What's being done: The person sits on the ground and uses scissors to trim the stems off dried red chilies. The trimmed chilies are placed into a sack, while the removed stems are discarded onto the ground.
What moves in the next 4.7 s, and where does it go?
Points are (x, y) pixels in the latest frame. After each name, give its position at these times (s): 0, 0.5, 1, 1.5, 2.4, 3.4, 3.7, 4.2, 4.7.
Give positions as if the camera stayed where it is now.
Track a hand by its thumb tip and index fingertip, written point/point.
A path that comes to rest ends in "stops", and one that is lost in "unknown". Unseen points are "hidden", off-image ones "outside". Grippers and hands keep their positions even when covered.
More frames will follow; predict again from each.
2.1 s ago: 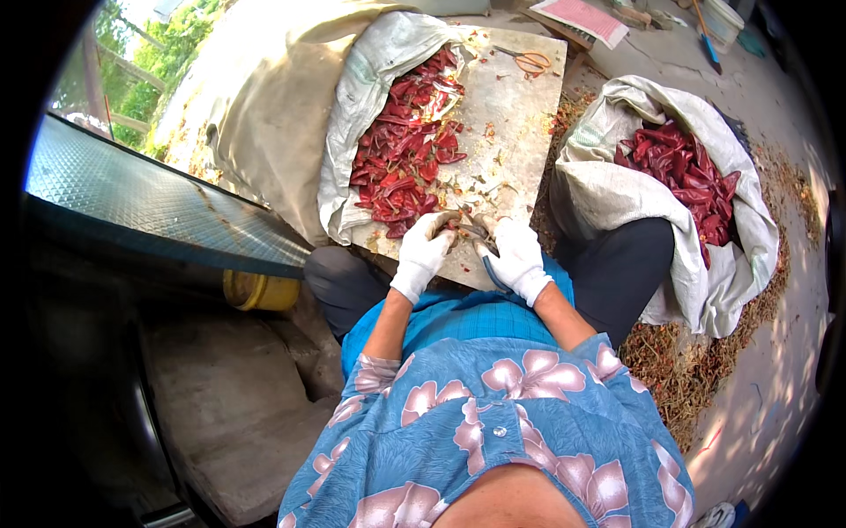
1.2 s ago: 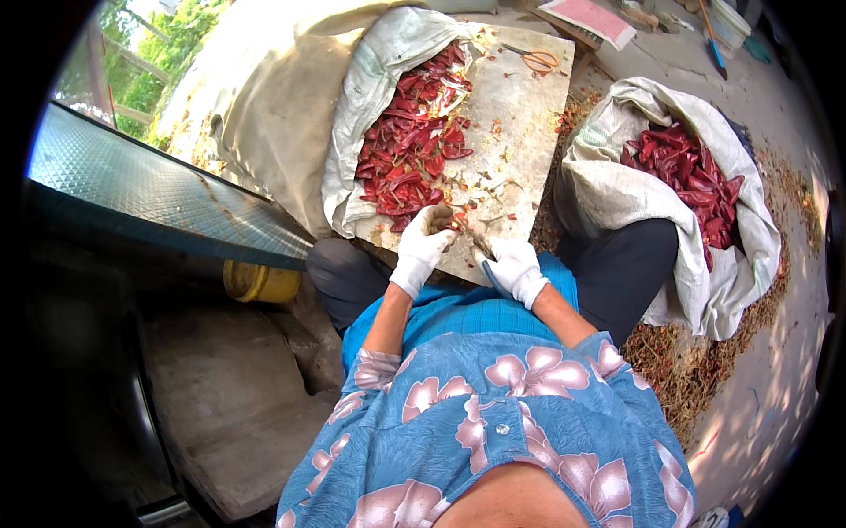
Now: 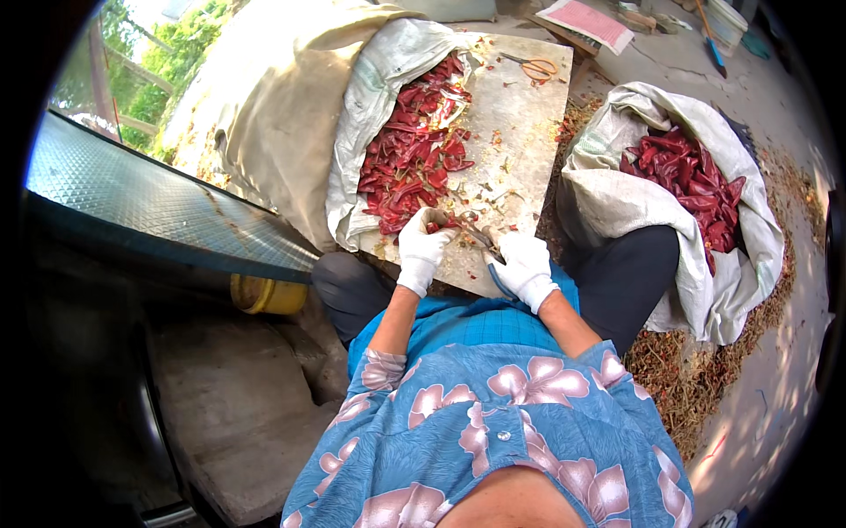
scissors with red and blue handles: (488, 247) (508, 246) (487, 253) (484, 258) hidden (505, 226) (503, 231) (490, 235) (490, 243)
handful of dried red chilies: (435, 226) (446, 233) (441, 238) (440, 240) hidden hidden hidden (441, 200) (449, 226)
left hand: (455, 229)/(446, 221) (459, 225)/(445, 222) (461, 243)/(458, 229) (457, 250)/(454, 236) unknown
right hand: (485, 256)/(502, 251) (505, 230)/(483, 236) (485, 258)/(490, 238) (480, 263)/(487, 250) (482, 258)/(483, 251) (493, 228)/(495, 223) (491, 230)/(507, 226) (486, 242)/(498, 228) (485, 244)/(488, 221)

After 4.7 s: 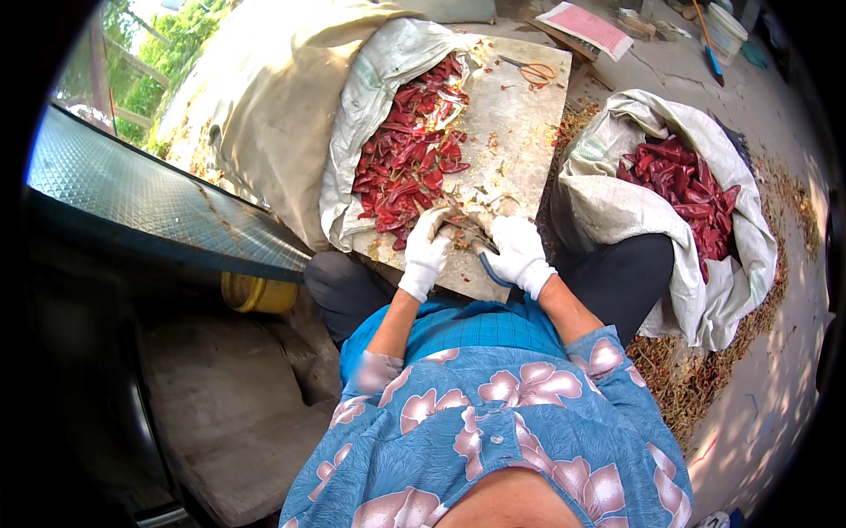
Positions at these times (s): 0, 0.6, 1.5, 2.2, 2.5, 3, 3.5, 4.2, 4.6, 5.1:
scissors with red and blue handles: (485, 247) (478, 251) (490, 242) (481, 246) (484, 249) (498, 233) (502, 232) (485, 251) (480, 255) (496, 250)
handful of dried red chilies: (444, 228) (441, 229) hidden (436, 226) (446, 232) (411, 238) (431, 218) (430, 241) (432, 239) (440, 241)
left hand: (452, 230)/(454, 211) (447, 226)/(445, 218) (419, 229)/(412, 215) (446, 234)/(437, 221) (451, 228)/(448, 223) (409, 223)/(405, 212) (431, 222)/(431, 211) (444, 230)/(433, 223) (445, 234)/(433, 215) (444, 224)/(441, 212)
right hand: (480, 247)/(483, 224) (469, 253)/(482, 245) (479, 239)/(493, 237) (479, 251)/(491, 239) (473, 244)/(467, 256) (498, 213)/(473, 217) (492, 218)/(480, 224) (482, 248)/(492, 238) (475, 255)/(488, 246) (489, 225)/(467, 236)

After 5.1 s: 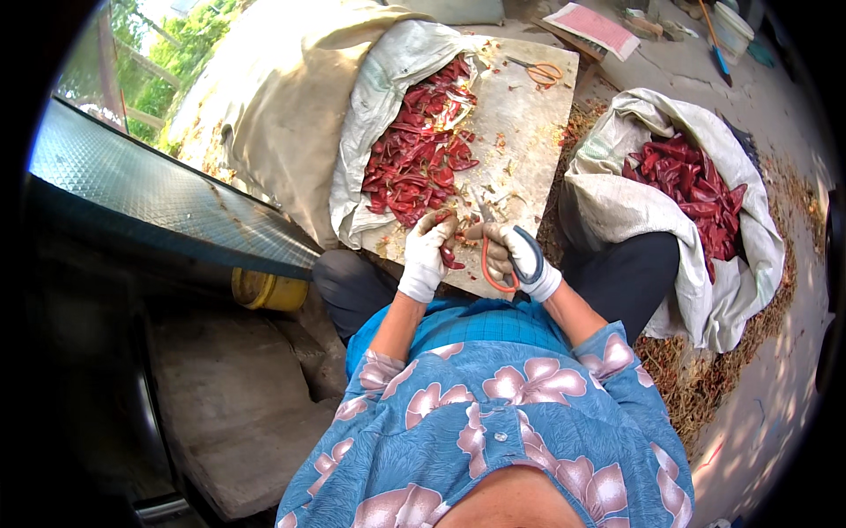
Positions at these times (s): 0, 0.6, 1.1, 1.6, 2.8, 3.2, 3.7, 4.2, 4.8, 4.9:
scissors with red and blue handles: (501, 248) (487, 251) (481, 258) (493, 262) (512, 230) (508, 231) (499, 232) (493, 242) (516, 223) (501, 243)
handful of dried red chilies: (447, 239) (449, 241) (445, 246) (544, 169) hidden hidden hidden hidden hidden hidden
handful of dried red chilies: hidden hidden hidden hidden hidden hidden (432, 187) (458, 222) (463, 240) (465, 234)
left hand: (450, 223)/(448, 211) (459, 237)/(456, 219) (453, 238)/(449, 227) (539, 129)/(544, 137) (422, 211)/(415, 195) (435, 209)/(451, 194) (435, 193)/(429, 178) (465, 224)/(453, 211) stops
right hand: (494, 223)/(473, 234) (483, 249)/(487, 228) (478, 256)/(485, 249) (479, 242)/(488, 245) (500, 224)/(498, 242) (496, 228)/(496, 238) (488, 236)/(499, 236) (486, 248)/(502, 241) (502, 217)/(495, 216) (484, 240)/(492, 231)

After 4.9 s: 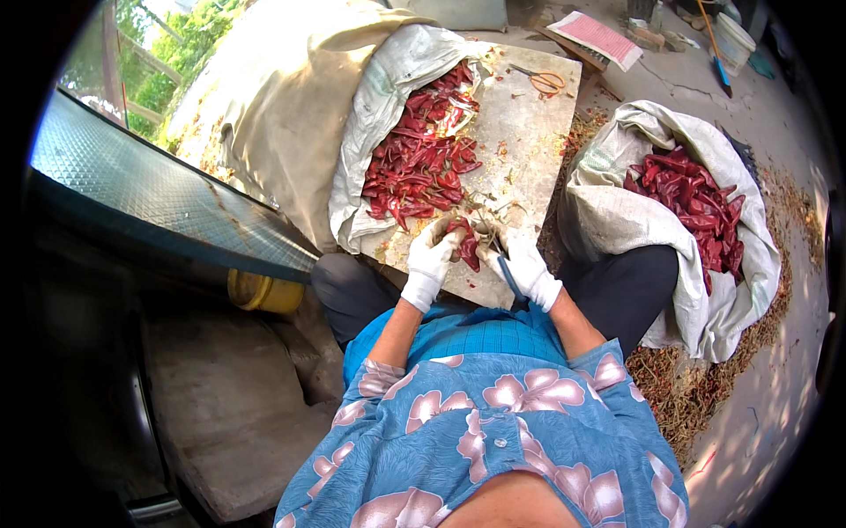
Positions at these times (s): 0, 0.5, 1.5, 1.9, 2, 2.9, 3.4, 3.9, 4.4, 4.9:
handful of dried red chilies: (464, 243) (462, 254) (407, 227) (423, 211) (412, 212) (450, 247) (449, 234) (447, 265) (450, 267) (445, 252)
left hand: (458, 233)/(451, 220) (459, 248)/(458, 231) (412, 235)/(407, 214) (431, 211)/(423, 203) (424, 202)/(420, 201) (437, 217)/(446, 216) (460, 237)/(452, 214) (460, 239)/(462, 229) (462, 241)/(464, 231) (461, 242)/(453, 232)
right hand: (483, 250)/(491, 240) (482, 259)/(491, 244) (493, 230)/(489, 241) (483, 238)/(493, 246) (480, 240)/(492, 244) (481, 251)/(494, 249) stops

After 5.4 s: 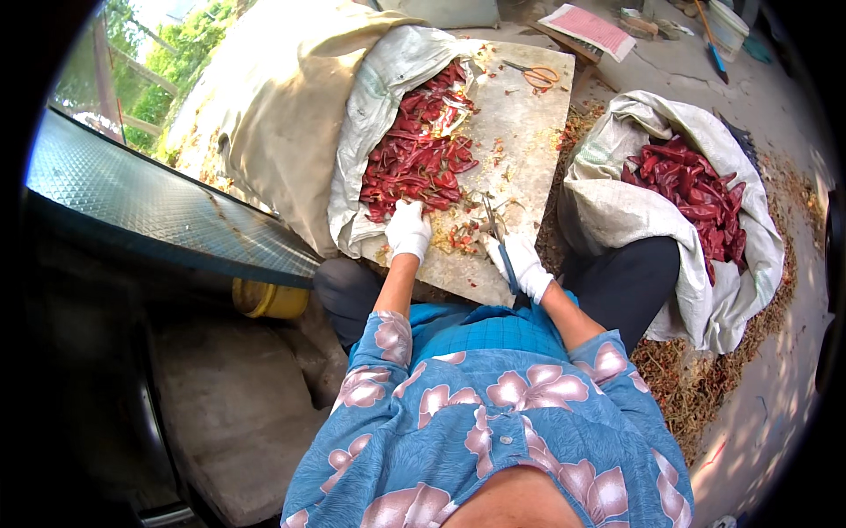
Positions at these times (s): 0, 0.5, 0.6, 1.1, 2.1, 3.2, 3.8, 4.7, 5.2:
scissors with red and blue handles: (500, 244) (500, 243) (502, 241) (492, 250) (516, 233) (491, 246) (493, 247) (487, 252) (479, 256)
handful of dried red chilies: (446, 227) (444, 208) (444, 204) (455, 224) (455, 197) (452, 228) (446, 228) (446, 235) (642, 148)
left hand: (427, 217)/(421, 207) (438, 211)/(440, 196) (443, 213)/(443, 199) (462, 227)/(451, 220) (451, 211)/(450, 194) (465, 231)/(454, 214) (463, 228)/(454, 216) (464, 232)/(453, 219) (642, 107)/(646, 114)
right hand: (488, 241)/(492, 246) (487, 239)/(496, 246) (489, 238)/(497, 244) (486, 249)/(504, 244) (516, 209)/(494, 218) (487, 248)/(504, 246) (488, 246)/(498, 237) (481, 252)/(494, 252) (482, 247)/(484, 234)

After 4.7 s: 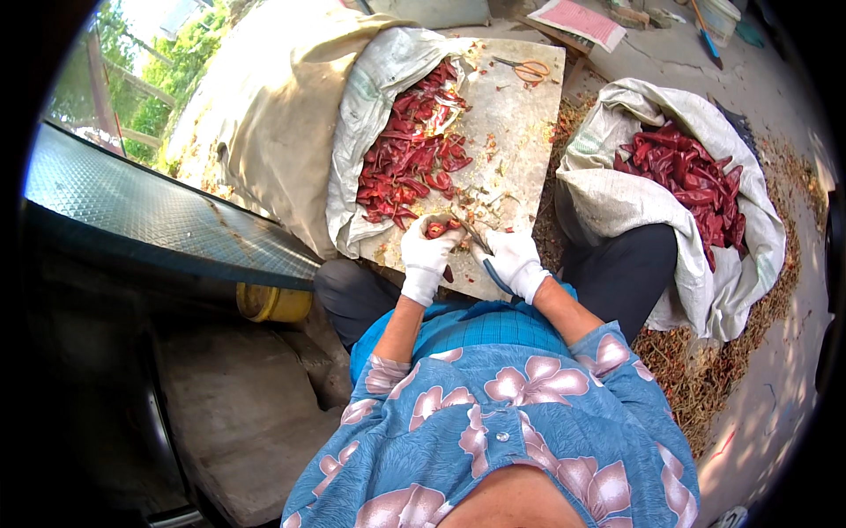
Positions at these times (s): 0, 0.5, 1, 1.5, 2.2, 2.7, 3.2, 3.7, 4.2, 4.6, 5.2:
scissors with red and blue handles: (481, 247) (472, 251) (463, 255) (453, 260) (412, 263) (428, 268) (433, 267) (433, 261) (450, 273) (447, 272) (464, 252)
handful of dried red chilies: (439, 232) (628, 132) hidden hidden hidden hidden hidden hidden hidden hidden hidden
left hand: (457, 228)/(446, 216) (624, 91)/(630, 98) (579, 182)/(576, 162) (428, 229)/(451, 223) (390, 235)/(406, 233) (406, 239)/(422, 235) (407, 244)/(423, 240) (405, 244)/(418, 240) (430, 249)/(442, 248) (426, 243)/(450, 250) (418, 225)/(425, 219)
right hand: (475, 247)/(488, 246) (477, 242)/(479, 230) (482, 238)/(487, 222) (460, 279)/(461, 253) (587, 312)/(592, 304) (583, 271)/(577, 271) (690, 219)/(721, 202) (654, 146)/(656, 130) (673, 158)/(679, 131) (552, 158)/(544, 132) (467, 257)/(463, 219)

